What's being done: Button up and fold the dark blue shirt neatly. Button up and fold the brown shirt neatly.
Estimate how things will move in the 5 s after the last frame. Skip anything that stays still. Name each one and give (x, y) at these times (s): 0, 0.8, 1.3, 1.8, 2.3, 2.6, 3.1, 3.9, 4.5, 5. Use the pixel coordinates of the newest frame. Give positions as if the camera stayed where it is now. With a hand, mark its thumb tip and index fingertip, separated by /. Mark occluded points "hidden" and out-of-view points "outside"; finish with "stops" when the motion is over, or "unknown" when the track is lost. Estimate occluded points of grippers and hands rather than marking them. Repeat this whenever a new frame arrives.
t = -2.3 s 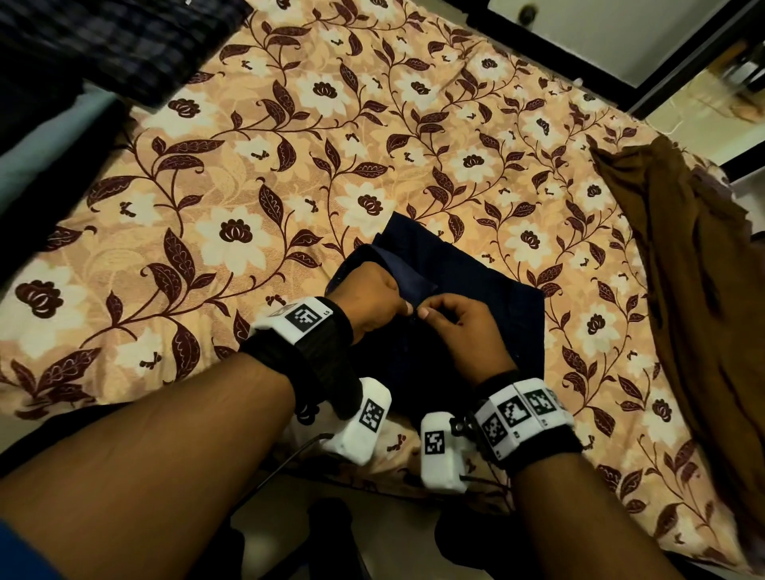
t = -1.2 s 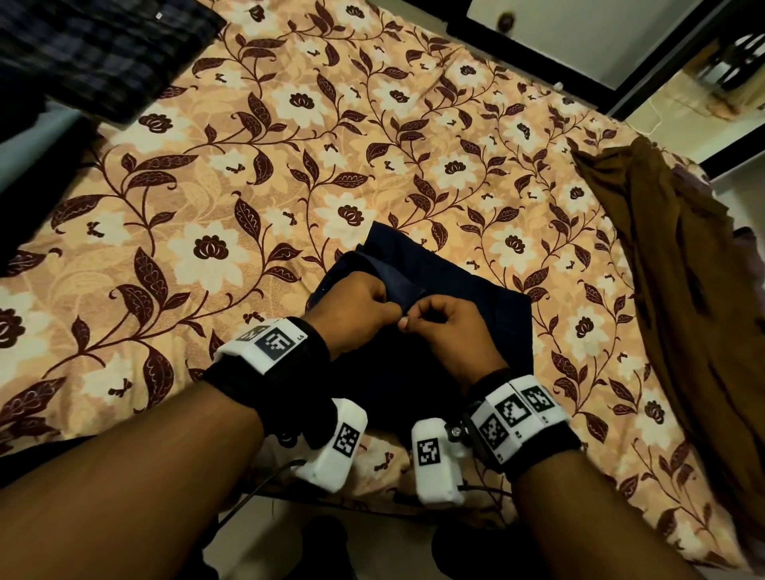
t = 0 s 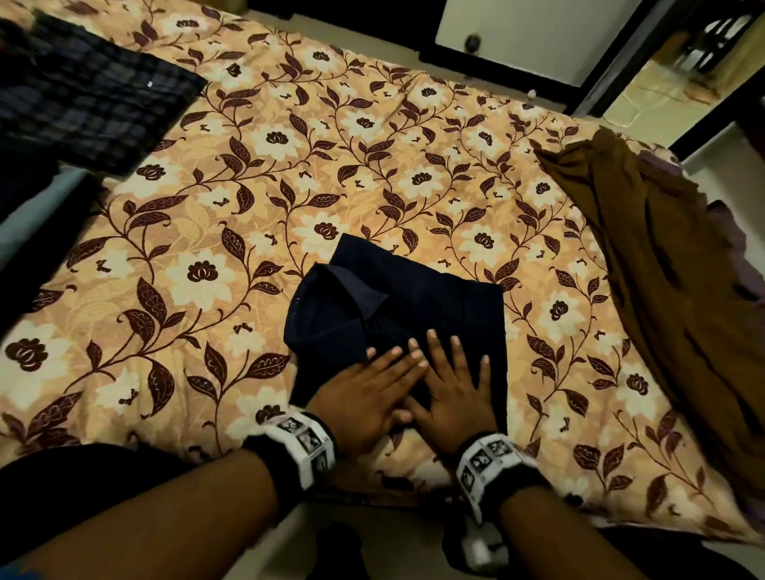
dark blue shirt: (400, 335) (404, 342) (414, 341) (262, 234) (53, 70) (73, 87) (53, 82) stops
brown shirt: (669, 287) (669, 287) (669, 287) (669, 287) (669, 287) (669, 287) (669, 287) (761, 284) (557, 430) (442, 437)
left hand: (419, 410)/(422, 358) (373, 297)/(365, 269) (337, 309)/(317, 316) (175, 207)/(164, 193) outside (64, 93)/(32, 67) (453, 273)/(446, 245) outside outside (190, 509)/(177, 462)
right hand: (401, 393)/(415, 342) (445, 308)/(447, 279) (489, 339)/(490, 343) (339, 226)/(335, 208) (122, 83)/(121, 83) (142, 106)/(160, 81) (487, 281)/(489, 274) outside outside outside

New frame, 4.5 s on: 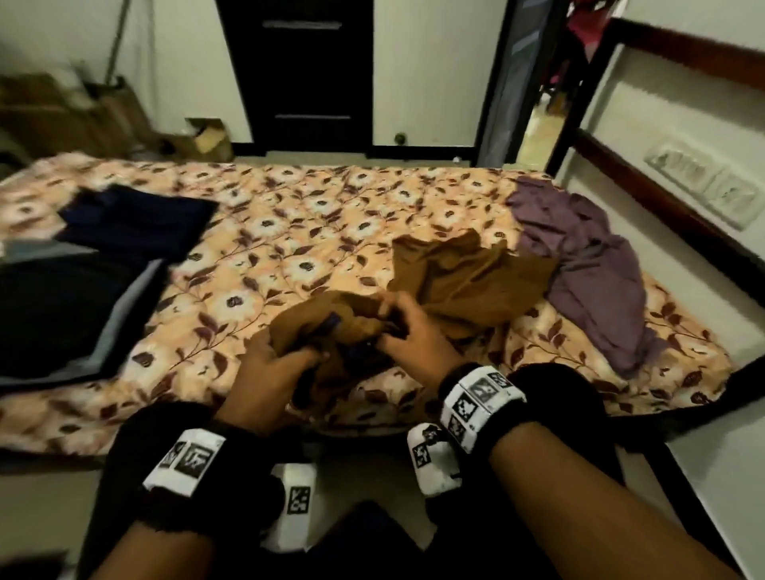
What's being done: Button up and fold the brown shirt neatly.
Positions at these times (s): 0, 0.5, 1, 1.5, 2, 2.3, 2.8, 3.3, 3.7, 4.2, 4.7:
brown shirt: (412, 299) (364, 336) (391, 333) (302, 169) (334, 328) stops
left hand: (323, 357)/(336, 319) (246, 348)/(238, 330) (254, 357)/(251, 353) (153, 124)/(139, 93) (352, 392)/(332, 366) (363, 408)/(354, 390) (359, 400)/(356, 403) (359, 404)/(356, 399) (350, 401)/(335, 389) (358, 389)/(345, 391) (362, 390)/(368, 403)
right hand: (365, 342)/(367, 318) (377, 297)/(383, 289) (439, 311)/(450, 323) (378, 104)/(386, 100) (393, 380)/(397, 374) (382, 383)/(380, 380) (355, 399)/(353, 390) (368, 397)/(366, 389) (363, 402)/(359, 389) (366, 408)/(361, 397) (374, 402)/(367, 396)

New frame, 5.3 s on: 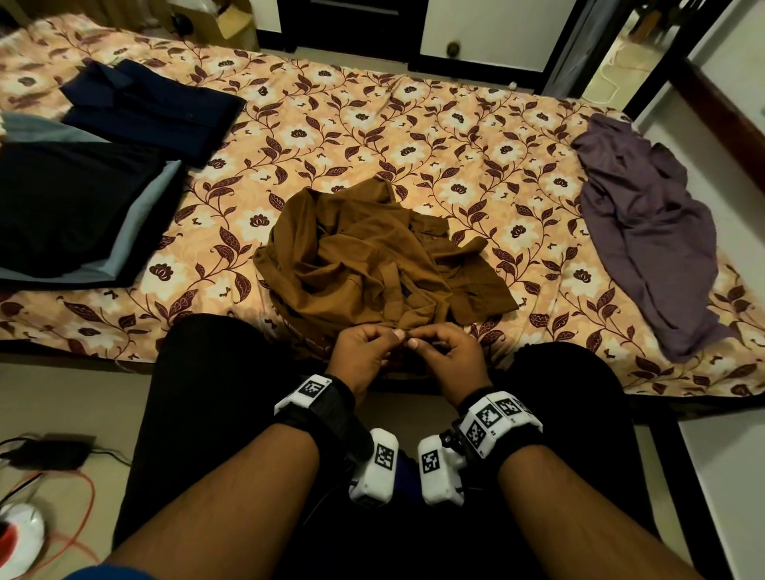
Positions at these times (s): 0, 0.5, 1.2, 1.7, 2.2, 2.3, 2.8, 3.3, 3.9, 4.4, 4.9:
brown shirt: (375, 263) (375, 262) (372, 242) (385, 247) (400, 181) (395, 170) (368, 215) (364, 162) (376, 261) (398, 284) (409, 296)
left hand: (398, 336)/(404, 345) (394, 328)/(402, 340) (393, 269)/(386, 261) (391, 188)/(394, 218) (386, 207)/(401, 193) (373, 175)/(377, 172) (286, 198)/(301, 177) outside (354, 230)/(374, 213) (359, 249)/(375, 227) (304, 203)/(331, 189)
right hand: (410, 343)/(408, 334) (406, 337)/(401, 322) (417, 262)/(415, 266) (403, 212)/(404, 201) (428, 191)/(422, 186) (415, 186)/(421, 187) (415, 243)/(404, 214) outside (386, 229)/(383, 226) (441, 238)/(418, 245) (513, 203)/(510, 196)

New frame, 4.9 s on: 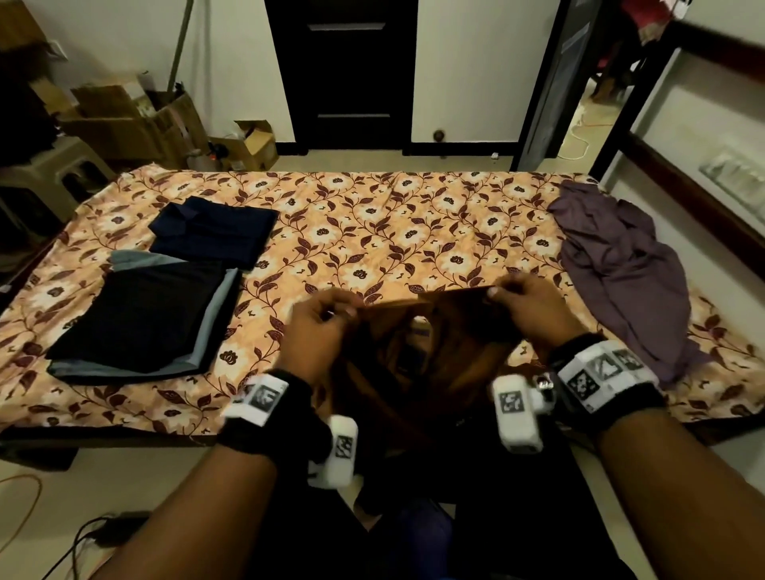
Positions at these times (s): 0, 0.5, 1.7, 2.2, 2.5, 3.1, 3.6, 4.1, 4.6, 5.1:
brown shirt: (424, 365) (419, 386) (420, 372) (419, 375) (413, 363) (409, 364) (413, 314) (408, 298) (411, 306) (412, 308)
left hand: (352, 313)/(369, 305) (359, 335)/(362, 336) (406, 339)/(415, 327) (416, 340)/(413, 317) (412, 325)/(411, 320) (381, 347)/(385, 347) (354, 215)/(353, 230) (390, 304)/(391, 305) (403, 327)/(407, 324) (407, 323)/(411, 314)
right hand: (485, 294)/(481, 292) (478, 344)/(485, 339) (422, 327)/(413, 330) (417, 339)/(410, 330) (413, 325)/(408, 319) (425, 319)/(420, 316) (444, 223)/(444, 226) (413, 302)/(406, 302) (415, 328)/(409, 320) (417, 323)/(412, 318)

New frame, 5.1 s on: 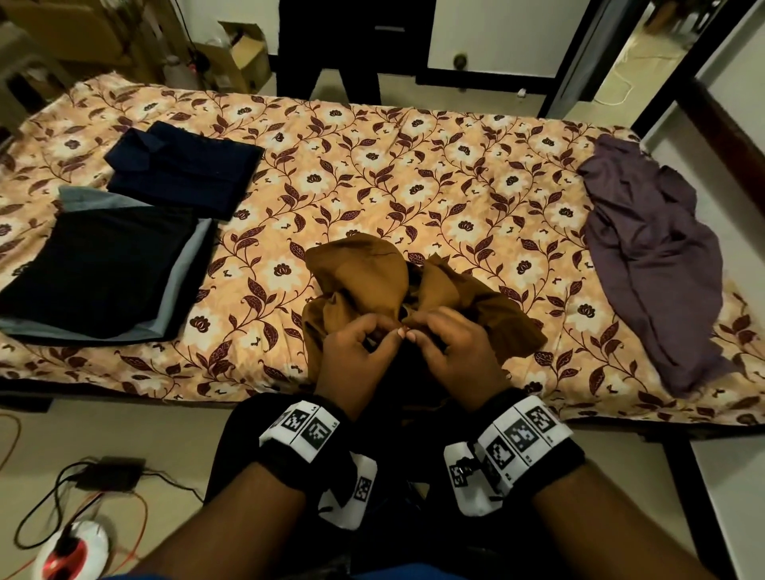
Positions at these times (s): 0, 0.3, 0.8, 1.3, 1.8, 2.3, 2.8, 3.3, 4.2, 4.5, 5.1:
brown shirt: (406, 309) (407, 302) (404, 311) (400, 309) (405, 305) (418, 319) (408, 303) (412, 310) (401, 284) (411, 301) (428, 301)
left hand: (399, 328)/(405, 317) (402, 311)/(407, 307) (396, 296)/(407, 272) (352, 248)/(345, 266) (393, 271)/(399, 262) (420, 303)/(425, 284) (419, 306)/(422, 303) (409, 308)/(422, 300) (378, 260)/(383, 242) (408, 291)/(407, 225) (438, 310)/(437, 315)
right hand: (411, 330)/(406, 319) (415, 316)/(408, 305) (448, 266)/(450, 265) (472, 288)/(473, 300) (450, 297)/(449, 283) (433, 307)/(427, 293) (428, 309)/(418, 294) (455, 284)/(444, 271) (423, 264)/(424, 265) (421, 286)/(415, 275) (443, 309)/(430, 300)

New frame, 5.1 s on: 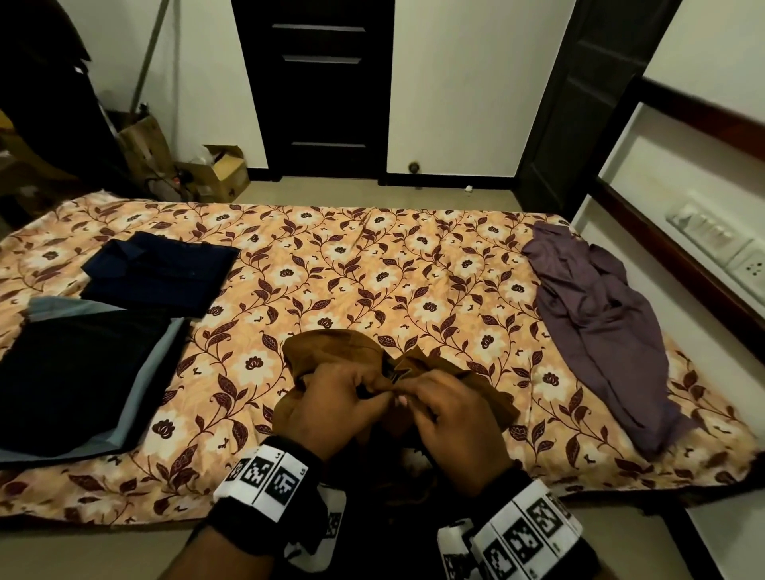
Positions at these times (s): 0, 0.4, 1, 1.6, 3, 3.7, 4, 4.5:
brown shirt: (388, 389) (380, 397) (371, 403) (371, 395) (379, 417) (414, 427) (408, 416) (397, 423)
left hand: (399, 396)/(397, 402) (396, 421)/(410, 399) (286, 361)/(284, 356) (373, 394)/(381, 372) (320, 401)/(311, 406) (416, 387)/(429, 376) (416, 335)/(441, 322) (403, 387)/(406, 389)
right hand: (402, 396)/(391, 387) (438, 380)/(435, 378) (431, 424)/(427, 420) (390, 387)/(378, 380) (447, 405)/(458, 421) (436, 388)/(428, 382) (431, 337)/(423, 332) (477, 331)/(461, 320)

